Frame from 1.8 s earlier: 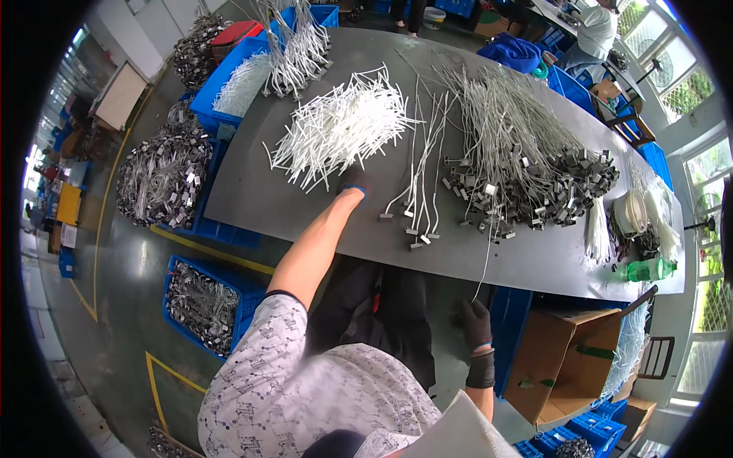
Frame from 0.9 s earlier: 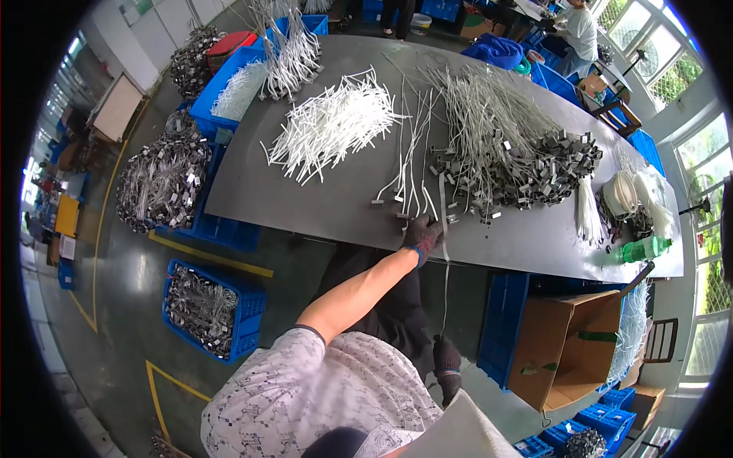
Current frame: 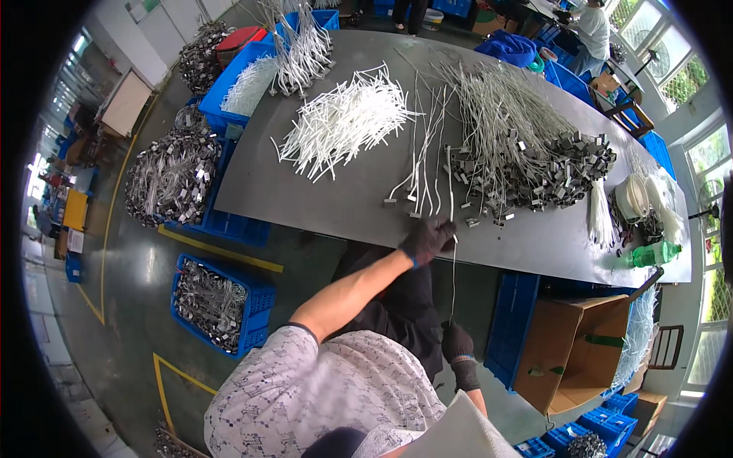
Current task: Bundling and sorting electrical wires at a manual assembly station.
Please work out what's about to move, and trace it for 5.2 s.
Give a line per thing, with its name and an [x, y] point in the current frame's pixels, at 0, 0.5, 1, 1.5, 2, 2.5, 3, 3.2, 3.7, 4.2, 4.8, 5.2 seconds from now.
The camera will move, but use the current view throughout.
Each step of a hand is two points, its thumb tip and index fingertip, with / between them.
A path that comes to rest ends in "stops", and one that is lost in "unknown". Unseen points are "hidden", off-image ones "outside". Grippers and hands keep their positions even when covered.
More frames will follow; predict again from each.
grey wire with metal terminal: [454, 252] [439, 259] [440, 251] [436, 254] [446, 168] hidden hidden hidden hidden hidden hidden hidden
white insulating sleeve: [451, 208] [417, 161] [416, 170] [414, 168] [452, 222] hidden hidden hidden hidden hidden hidden hidden
grey wire with metal terminal: hidden hidden hidden hidden hidden hidden [474, 247] [436, 290] [435, 241] [439, 246] [462, 163] [451, 164]
white insulating sleeve: hidden hidden hidden hidden hidden hidden hidden [336, 177] [393, 144] [429, 169] [453, 226] [444, 224]
left hand: [458, 227]/[450, 231] [428, 183]/[432, 183] [431, 190]/[430, 202] [425, 183]/[422, 194] [454, 254]/[452, 254] [372, 179]/[367, 180] [328, 181]/[320, 181] [339, 195]/[340, 196] [405, 154]/[408, 154] [440, 185]/[438, 195] [459, 252]/[458, 255] [449, 245]/[449, 246]
right hand: [448, 333]/[444, 328] [456, 326]/[448, 338] [452, 314]/[449, 321] [446, 317]/[448, 322] [470, 248]/[450, 242] [462, 220]/[473, 218] [463, 328]/[466, 324] [450, 369]/[451, 366] [456, 318]/[457, 317] [447, 326]/[448, 325] [459, 253]/[450, 242] [462, 243]/[442, 238]

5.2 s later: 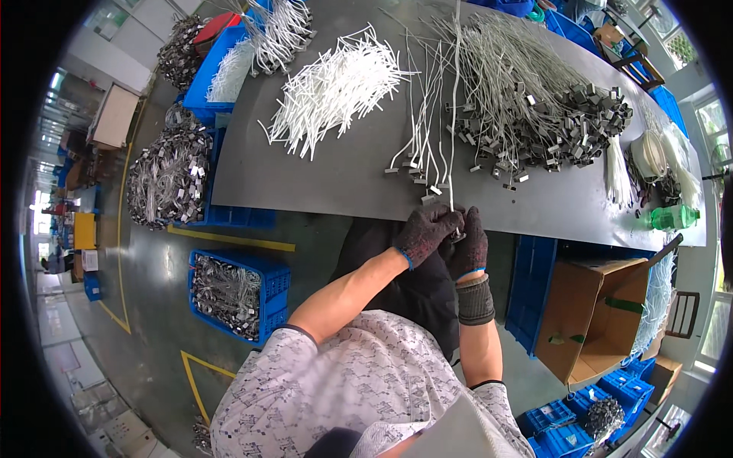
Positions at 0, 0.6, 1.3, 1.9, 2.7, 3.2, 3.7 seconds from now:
grey wire with metal terminal: [454, 126] [433, 117] hidden hidden hidden hidden hidden
white insulating sleeve: [451, 192] [421, 155] hidden hidden hidden hidden hidden
grey wire with metal terminal: hidden hidden [516, 214] [475, 213] [456, 148] [428, 104] hidden
white insulating sleeve: hidden hidden hidden [440, 152] [457, 152] [427, 144] hidden
left hand: [459, 216]/[459, 217] [428, 171]/[422, 168] [322, 158]/[315, 158] [442, 161]/[444, 163] [466, 177]/[461, 184] [443, 169]/[437, 176] [316, 147]/[312, 148]
right hand: [474, 212]/[451, 207] [503, 184]/[518, 181] [500, 294]/[499, 295] [468, 310]/[466, 306] [468, 246]/[466, 234] [492, 189]/[511, 178] [504, 200]/[507, 209]

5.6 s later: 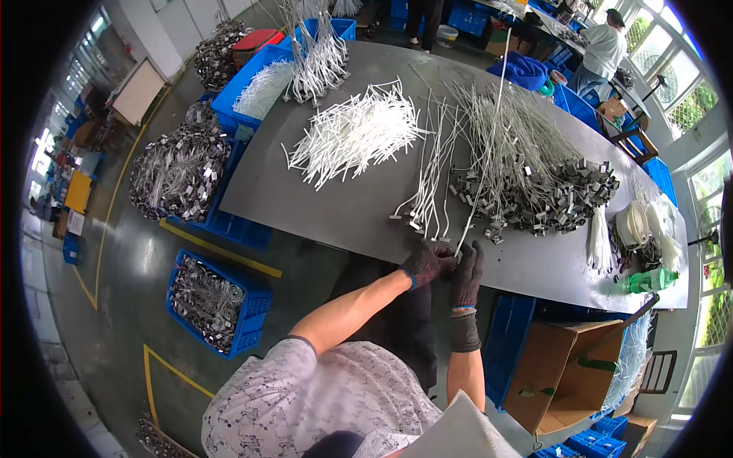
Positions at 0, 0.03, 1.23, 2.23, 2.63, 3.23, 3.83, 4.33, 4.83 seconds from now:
grey wire with metal terminal: hidden hidden [503, 243] [435, 263] [438, 266] [430, 155] hidden hidden hidden
white insulating sleeve: hidden hidden hidden [412, 174] [423, 170] [446, 243] hidden hidden hidden
grey wire with metal terminal: hidden hidden hidden hidden hidden hidden hidden [487, 276] [464, 278]
left hand: [456, 262]/[455, 263] [455, 260]/[454, 260] [326, 182]/[317, 178] [427, 197]/[428, 197] [428, 198]/[430, 201] [455, 269]/[456, 266] [376, 189]/[369, 192] [328, 186]/[323, 188] [366, 205]/[367, 206]
right hand: [465, 256]/[470, 245] [464, 252]/[469, 240] [489, 304]/[489, 302] [448, 329]/[448, 329] [444, 345]/[443, 344] [456, 263]/[452, 260] [491, 231]/[489, 231] [455, 353]/[457, 350] [442, 364]/[439, 361]

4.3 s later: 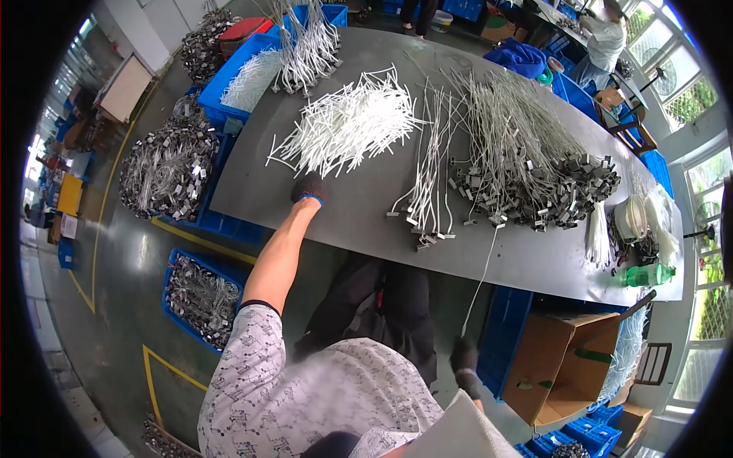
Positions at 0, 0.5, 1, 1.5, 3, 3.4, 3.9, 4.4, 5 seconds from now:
grey wire with metal terminal: [486, 269] [462, 271] [436, 267] [466, 182] hidden hidden hidden hidden hidden
white insulating sleeve: hidden [361, 186] [399, 161] [457, 220] hidden hidden hidden hidden hidden
grey wire with metal terminal: hidden hidden hidden hidden [456, 277] [444, 247] [446, 260] [508, 185] [448, 155]
white insulating sleeve: hidden hidden hidden hidden [358, 181] [412, 156] [419, 154] [477, 246] [425, 196]
left hand: [322, 180]/[316, 182] [362, 199]/[363, 201] [410, 175]/[414, 178] [462, 240]/[454, 245] [362, 196]/[365, 198] [430, 165]/[434, 170] [435, 174]/[438, 179] [467, 273]/[468, 271] [424, 210]/[415, 207]
right hand: [454, 346]/[455, 343] [441, 358]/[438, 354] [450, 345]/[447, 340] [449, 292]/[457, 276] [439, 371]/[438, 374] [443, 323]/[442, 322] [442, 343]/[442, 343] [472, 260]/[472, 255] [494, 220]/[499, 219]

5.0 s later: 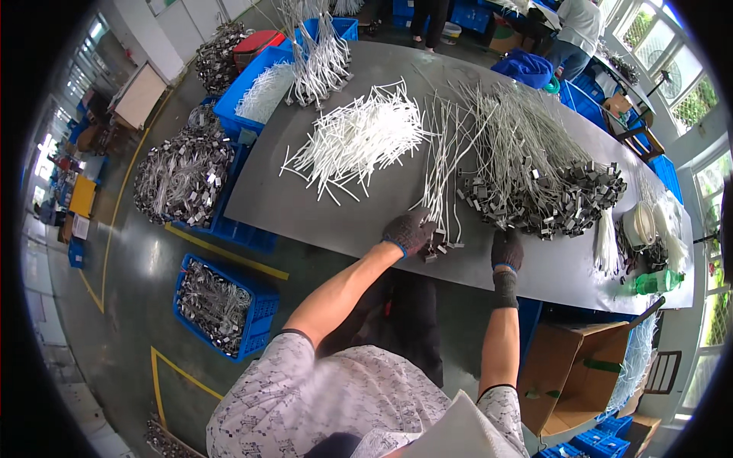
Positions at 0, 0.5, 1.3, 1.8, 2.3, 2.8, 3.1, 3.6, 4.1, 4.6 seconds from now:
grey wire with metal terminal: hidden [502, 242] [444, 261] [456, 247] [443, 171] hidden hidden hidden hidden hidden
white insulating sleeve: hidden hidden [420, 180] [453, 205] [441, 212] hidden hidden hidden hidden hidden
grey wire with metal terminal: hidden hidden hidden hidden hidden [505, 191] [501, 261] [475, 288] [444, 272] [447, 270]
white insulating sleeve: hidden hidden hidden hidden hidden hidden hidden [380, 200] [405, 171] [416, 172]
left hand: [432, 219]/[424, 217] [366, 192]/[362, 192] [439, 198]/[440, 197] [454, 230]/[450, 233] [450, 244]/[444, 247] [363, 182]/[359, 181] [369, 179]/[364, 179] [397, 215]/[397, 217] [419, 183]/[423, 185] [431, 188]/[434, 191]
right hand: [501, 230]/[506, 228] [477, 308]/[472, 307] [452, 333]/[451, 331] [450, 328]/[450, 321] [480, 243]/[487, 236] [492, 254]/[490, 254] [482, 333]/[482, 329] [449, 374]/[448, 370] [455, 348]/[453, 344] [454, 349]/[453, 346]

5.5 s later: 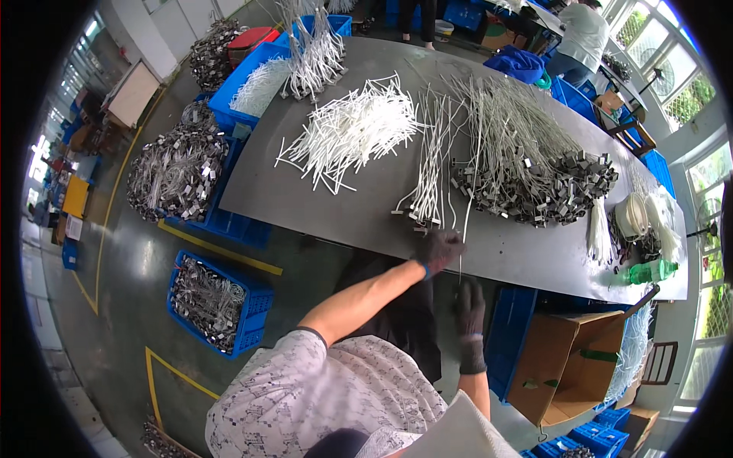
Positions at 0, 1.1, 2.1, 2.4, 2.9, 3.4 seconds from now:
grey wire with metal terminal: [470, 200] [434, 154] hidden hidden hidden hidden
white insulating sleeve: [466, 221] [428, 189] hidden hidden hidden hidden
grey wire with metal terminal: hidden hidden [492, 272] [490, 304] [444, 262] [455, 204]
white insulating sleeve: hidden hidden [345, 183] [386, 190] [407, 157] [455, 204]
left hand: [465, 248]/[461, 249] [437, 213]/[434, 218] [354, 192]/[357, 197] [397, 203]/[399, 205] [420, 168]/[424, 173] [464, 216]/[461, 225]
right hand: [466, 289]/[463, 283] [492, 209]/[502, 208] [470, 349]/[470, 352] [452, 381]/[455, 375] [457, 337]/[457, 339] [459, 294]/[455, 293]

